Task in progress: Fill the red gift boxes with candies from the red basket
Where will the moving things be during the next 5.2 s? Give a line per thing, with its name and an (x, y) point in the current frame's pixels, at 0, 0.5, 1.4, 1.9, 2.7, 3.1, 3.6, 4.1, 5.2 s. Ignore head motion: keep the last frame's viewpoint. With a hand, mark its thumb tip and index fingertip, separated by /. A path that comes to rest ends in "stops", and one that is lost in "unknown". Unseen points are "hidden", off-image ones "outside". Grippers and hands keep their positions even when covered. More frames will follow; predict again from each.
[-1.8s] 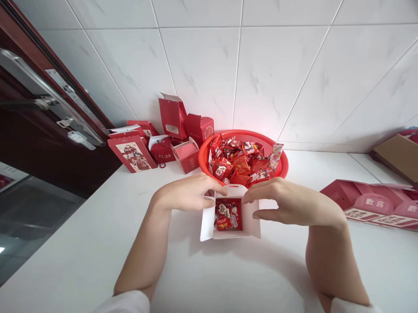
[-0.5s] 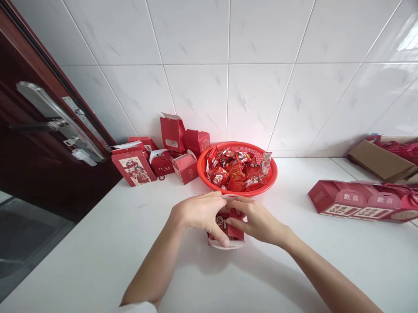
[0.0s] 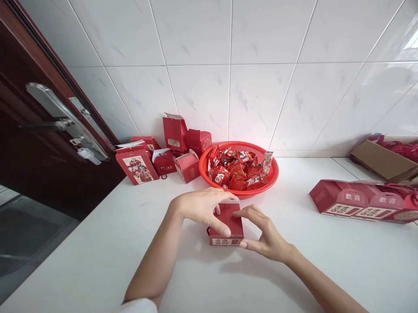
red gift box with cord handle: (226, 226) (224, 227) (252, 219) (304, 191) (312, 194) stops
red gift box with couple illustration: (138, 166) (138, 166) (138, 166) (138, 166) (138, 166) (136, 168) (149, 182) (168, 203) (222, 221)
left hand: (227, 239)/(238, 204) (220, 223)/(217, 217) (248, 223)/(242, 221) (234, 208)/(235, 197) (137, 156)/(137, 150) (117, 161)/(117, 155) unknown
right hand: (237, 242)/(232, 220) (236, 224)/(234, 204) (253, 226)/(252, 210) (301, 189)/(308, 176) (275, 201)/(271, 195) (232, 249)/(223, 254) (233, 248)/(223, 253) (235, 236)/(228, 226) unknown

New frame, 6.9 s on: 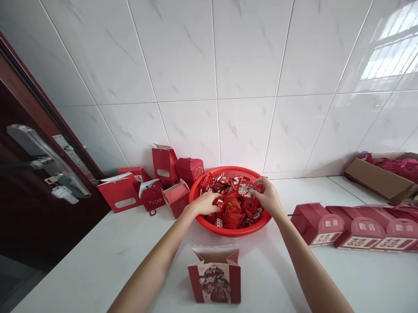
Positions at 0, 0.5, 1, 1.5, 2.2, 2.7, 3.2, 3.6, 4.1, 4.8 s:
large red-orange snack packet: (232, 211) (234, 213) (231, 194) (232, 193) (238, 186) stops
left hand: (219, 209)/(221, 196) (226, 204)/(224, 205) (222, 186)/(221, 191) (225, 187)/(226, 185) (220, 204)/(220, 208) (214, 197)/(221, 199) (222, 217)/(225, 202) (225, 205)/(227, 206) (229, 212)/(232, 208) (227, 185)/(222, 189)
right hand: (250, 189)/(254, 185) (249, 197)/(250, 193) (249, 196)/(247, 190) (232, 195)/(233, 194) (241, 190)/(242, 189) stops

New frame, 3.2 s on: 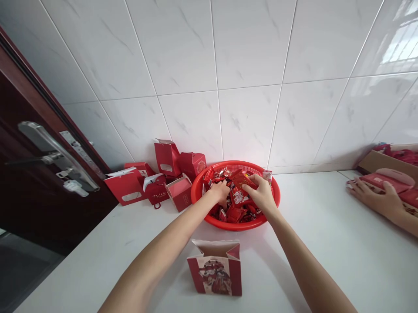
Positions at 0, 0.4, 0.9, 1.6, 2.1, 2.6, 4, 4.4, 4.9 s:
large red-orange snack packet: (242, 180) (241, 180) (238, 182) (240, 180) (230, 180) (228, 179) (206, 174) (211, 174) (210, 174)
bunch of small red and white wrapped candies: hidden hidden hidden (220, 181) (229, 187) (231, 187) (214, 184) stops
left hand: (224, 211)/(228, 196) (228, 199)/(229, 201) (231, 207)/(235, 203) (229, 179)/(224, 184) (232, 187)/(229, 183) (232, 186)/(231, 183) (213, 176)/(210, 176) stops
right hand: (243, 184)/(245, 183) (243, 184)/(245, 182) (244, 185)/(245, 183) (244, 183)/(246, 182) (235, 189)/(240, 182) (235, 189)/(240, 180) (235, 185)/(242, 193) (254, 167)/(254, 174) (241, 196)/(231, 200)

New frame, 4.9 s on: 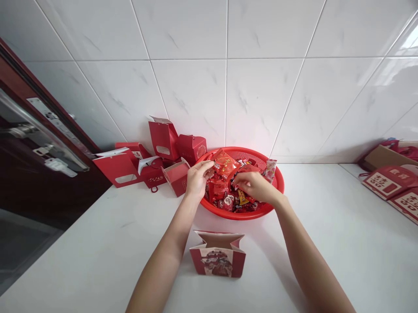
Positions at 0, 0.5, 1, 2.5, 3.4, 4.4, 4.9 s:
bunch of small red and white wrapped candies: (217, 172) (217, 174) (217, 174) (212, 169) (214, 167) (228, 170) (231, 172)
left hand: (216, 162)/(211, 162) (216, 163)/(212, 163) (216, 164)/(213, 164) (209, 160)/(204, 161) (213, 161)/(210, 162) (226, 165)/(223, 164) (232, 171)/(230, 165)
right hand: (242, 185)/(232, 188) (241, 209)/(228, 200) (236, 206)/(230, 202) (231, 190)/(229, 193) (232, 168)/(237, 168) stops

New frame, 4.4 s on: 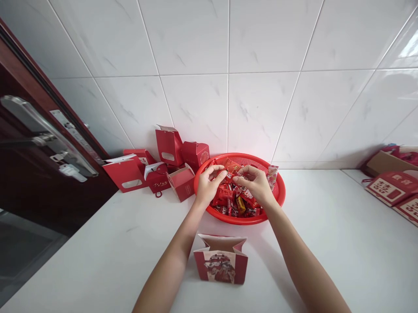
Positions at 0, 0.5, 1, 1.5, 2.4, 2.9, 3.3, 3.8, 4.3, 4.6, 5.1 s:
large red-orange snack packet: (231, 168) (230, 166) (230, 166) (226, 164) (214, 161) (214, 161) (214, 160) (215, 161) (214, 161) (215, 161) (232, 167)
bunch of small red and white wrapped candies: (231, 176) (233, 177) (235, 178) (235, 175) (227, 167) (226, 166) (225, 166) (226, 167) (227, 168) (227, 167) (244, 185)
left hand: (228, 171)/(225, 170) (235, 177)/(233, 170) (235, 177)/(231, 174) (230, 173)/(227, 170) (218, 166)/(216, 169) (217, 166)/(215, 169) (217, 166)/(215, 169) (218, 166)/(215, 168) (218, 167)/(216, 169) (217, 167)/(216, 169) (233, 178)/(231, 182)
right hand: (232, 177)/(238, 177) (234, 176)/(239, 175) (231, 175)/(235, 174) (234, 175)/(234, 162) (256, 215)/(249, 210) (238, 201)/(233, 195) (246, 191)/(241, 193) (253, 203)/(238, 196) (251, 204)/(242, 207) (242, 185)/(236, 180) (258, 168)/(261, 170)

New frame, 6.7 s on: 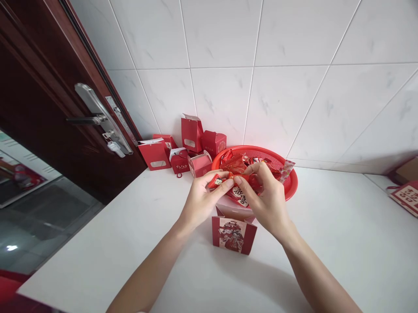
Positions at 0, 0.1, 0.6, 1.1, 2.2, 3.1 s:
large red-orange snack packet: (235, 167) (235, 168) (234, 197) (227, 215) (224, 220) hidden
bunch of small red and white wrapped candies: (236, 190) (234, 189) (213, 248) (203, 266) (196, 264) (202, 260)
left hand: (236, 177)/(236, 176) (232, 177)/(232, 173) (217, 240)/(227, 247) (209, 262)/(218, 281) (195, 256)/(203, 281) (208, 252)/(213, 275)
right hand: (238, 176)/(246, 180) (238, 177)/(245, 180) (243, 200)/(234, 184) (238, 216)/(228, 214) (238, 221)/(231, 223) (238, 217)/(226, 224)

